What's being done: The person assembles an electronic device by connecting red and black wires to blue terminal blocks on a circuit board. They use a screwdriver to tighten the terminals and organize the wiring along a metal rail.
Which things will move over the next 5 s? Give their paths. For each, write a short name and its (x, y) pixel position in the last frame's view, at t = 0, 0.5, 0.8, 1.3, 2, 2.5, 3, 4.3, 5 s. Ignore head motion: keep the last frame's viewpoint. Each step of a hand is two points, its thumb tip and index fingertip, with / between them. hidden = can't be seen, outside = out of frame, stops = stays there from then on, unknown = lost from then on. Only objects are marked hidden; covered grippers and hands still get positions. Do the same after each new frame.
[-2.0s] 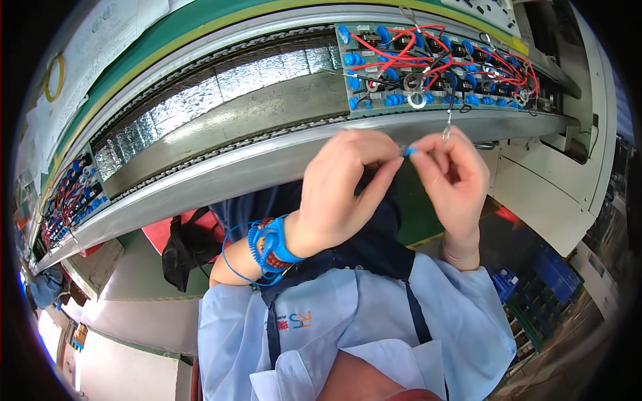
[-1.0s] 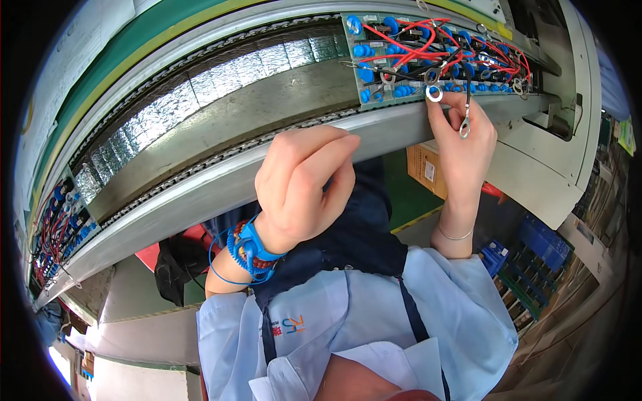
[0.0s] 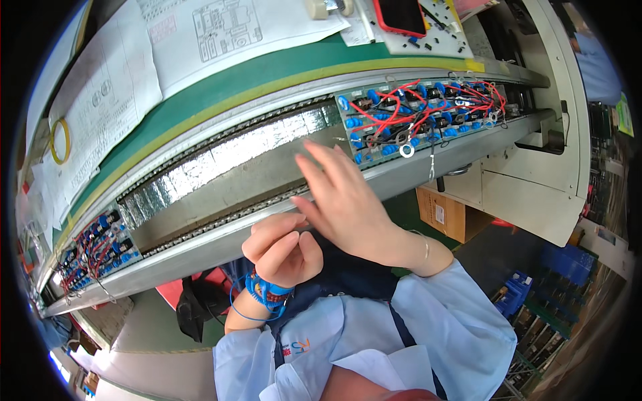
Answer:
circuit board with red and black wires: (386, 122) (385, 121) (409, 110) (440, 100) (456, 97) (494, 94) (518, 94) hidden hidden
circuit board with red and black wires: (469, 105) (472, 103) (488, 103) (503, 102) (509, 103) (526, 98) (537, 99) hidden hidden
circuit board with red and black wires: (106, 244) (106, 244) (106, 244) (106, 244) (106, 244) (106, 244) (106, 244) (154, 200) (251, 152)
left hand: (300, 228)/(291, 232) (293, 228)/(286, 231) (289, 226)/(281, 226) (282, 223)/(278, 221) (278, 219)/(278, 220) (278, 219)/(282, 219) (286, 216)/(293, 216) (122, 274)/(121, 256) (192, 245)/(174, 225)
right hand: (299, 203)/(307, 159) (302, 179)/(322, 138) (338, 155)/(363, 123) (385, 125)/(405, 111) (415, 119)/(432, 114) (466, 98)/(472, 105) (499, 87)/(505, 96) (363, 119)/(347, 97) (253, 126)/(235, 108)

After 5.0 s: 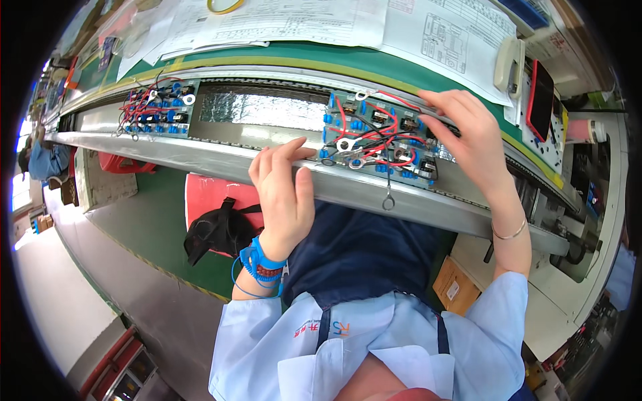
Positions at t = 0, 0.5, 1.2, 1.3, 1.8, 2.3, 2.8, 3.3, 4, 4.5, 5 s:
left hand: (302, 167)/(298, 139) (283, 174)/(282, 149) (325, 190)/(333, 170) (343, 190)/(357, 180) (373, 174)/(407, 156) (401, 169)/(427, 156) (419, 165)/(443, 154) (422, 169)/(436, 167) (407, 229)/(424, 218) (407, 222)/(422, 204) (397, 230)/(413, 222)
right hand: (429, 119)/(427, 98) (454, 115)/(452, 109) (452, 146)/(453, 132) (450, 182)/(456, 165) (415, 220)/(420, 207) (454, 194)/(455, 184) (466, 167)/(465, 163) (464, 162)/(464, 155) (492, 196)/(496, 190) (471, 222)/(473, 216) (431, 211)/(432, 195)

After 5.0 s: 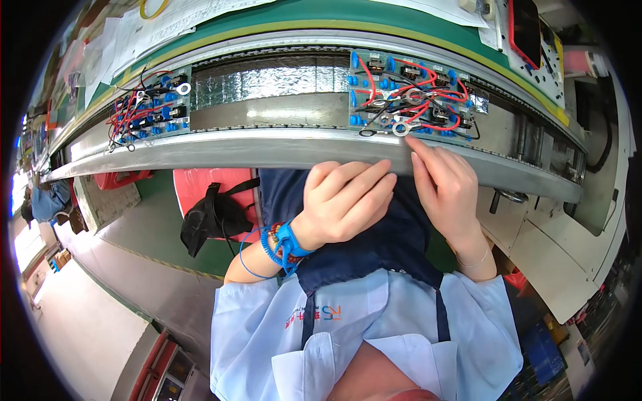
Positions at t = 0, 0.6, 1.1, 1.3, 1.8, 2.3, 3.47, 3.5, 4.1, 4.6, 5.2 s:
circuit board with red and black wires: (411, 96) (425, 97) (434, 101) (437, 102) (442, 105) (447, 107) (464, 109) (465, 109) (513, 121) (525, 130) (537, 136)
circuit board with wires and green connector: (156, 105) (156, 105) (156, 105) (156, 105) (156, 105) (156, 105) (156, 105) (156, 105) (207, 93) (265, 82) (308, 85)
narrow yellow-green circuit board: hidden hidden hidden hidden hidden hidden (128, 119) (128, 119) (146, 112) (189, 97) (236, 90)
left hand: (376, 186)/(389, 173) (357, 151)/(368, 127) (382, 155)/(390, 124) (386, 154)/(395, 123) (363, 163)/(374, 145) (354, 164)/(368, 150) (220, 178)/(222, 170) (213, 177)/(215, 168) (128, 136)/(132, 124) (157, 123)/(161, 107) (212, 112)/(210, 96)
right hand: (414, 158)/(411, 140) (434, 151)/(435, 133) (458, 161)/(454, 145) (505, 153)/(502, 144) (507, 143)/(504, 133) (481, 148)/(480, 136) (373, 134)/(382, 115) (378, 130)/(387, 113) (444, 122)/(454, 113) (452, 128)/(458, 116) (395, 110)/(394, 104)

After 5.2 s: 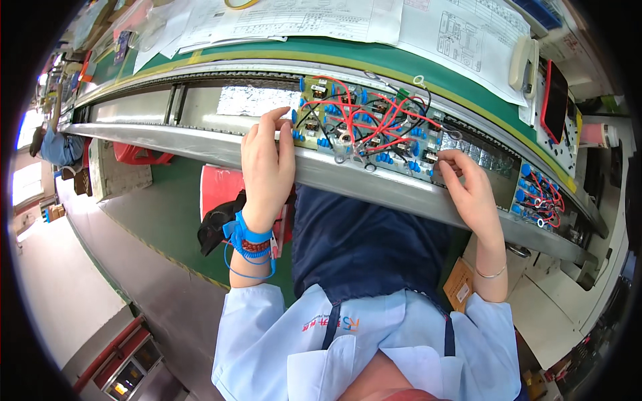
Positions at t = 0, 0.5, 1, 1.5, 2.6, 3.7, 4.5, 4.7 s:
circuit board with wires and green connector: (381, 128) (391, 129) (443, 152) (469, 160) (494, 173) stops
narrow yellow-green circuit board: (314, 112) (321, 113) (332, 112) (332, 112) (340, 105) (369, 118) stops
red wire with ring terminal: hidden hidden hidden (388, 143) (388, 143) hidden hidden (456, 131)
left hand: (284, 125)/(285, 110) (288, 130)/(290, 113) (285, 141)/(285, 122) (350, 158)/(362, 141) (377, 143)/(362, 138) (382, 140)/(376, 128) (401, 140)/(401, 132) (417, 143)/(416, 138)
right hand: (442, 165)/(440, 160) (443, 161)/(439, 164) (485, 178)/(483, 182) (503, 187)/(501, 187) (535, 217)/(529, 209) (529, 214)/(523, 206) (534, 215)/(530, 205) (544, 210)/(542, 200)

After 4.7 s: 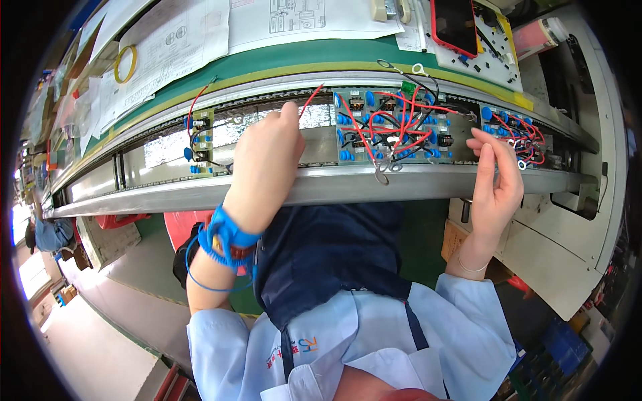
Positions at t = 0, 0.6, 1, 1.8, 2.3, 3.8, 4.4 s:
circuit board with red and black wires: (513, 137) (513, 137) (513, 137) (513, 137) (513, 137) (534, 146) (546, 149)
circuit board with wires and green connector: (393, 124) (393, 124) (393, 124) (393, 124) (393, 124) (483, 132) (513, 137)
red wire with ring terminal: (309, 102) (280, 183) (279, 175) (269, 204) (224, 248) (235, 233) (237, 229)
left hand: (291, 131)/(285, 128) (285, 191)/(280, 184) (283, 185)/(275, 181) (275, 196)/(269, 190) (219, 243)/(202, 235) (225, 233)/(209, 225) (226, 223)/(215, 219)
right hand: (481, 145)/(475, 133) (449, 102)/(444, 74) (462, 120)/(453, 111) (438, 229)/(436, 222) (304, 196)/(312, 156) (391, 149)/(418, 122) (439, 138)/(462, 130)

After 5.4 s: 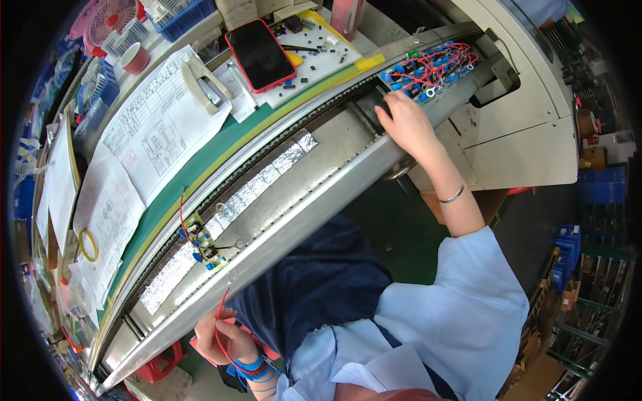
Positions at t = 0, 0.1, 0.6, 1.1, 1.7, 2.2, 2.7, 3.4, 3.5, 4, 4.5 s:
circuit board with red and black wires: (454, 60) (459, 59) (478, 50) hidden hidden hidden hidden hidden hidden hidden hidden
circuit board with wires and green connector: (412, 77) (420, 74) (451, 57) (467, 46) (430, 71) (430, 71) hidden hidden hidden hidden hidden
red wire with ring terminal: (218, 326) (218, 325) (223, 325) (233, 316) (310, 262) (293, 274) (245, 154) (225, 183) (226, 180) (230, 182) (240, 182)
left hand: (214, 320)/(208, 319) (214, 318)/(208, 318) (221, 319)/(214, 320) (232, 300)/(227, 302) (306, 284)/(301, 277) (292, 292)/(282, 283) (223, 273)/(216, 265) stops
right hand: (378, 109)/(387, 102) (387, 101)/(396, 101) (424, 70)/(432, 74) (438, 56)/(443, 54) (326, 248)/(303, 244) (312, 264)/(291, 261) (235, 171)/(223, 167) (224, 181)/(219, 177) (223, 178)/(219, 175) (229, 177)/(228, 172) (238, 174)/(231, 172)

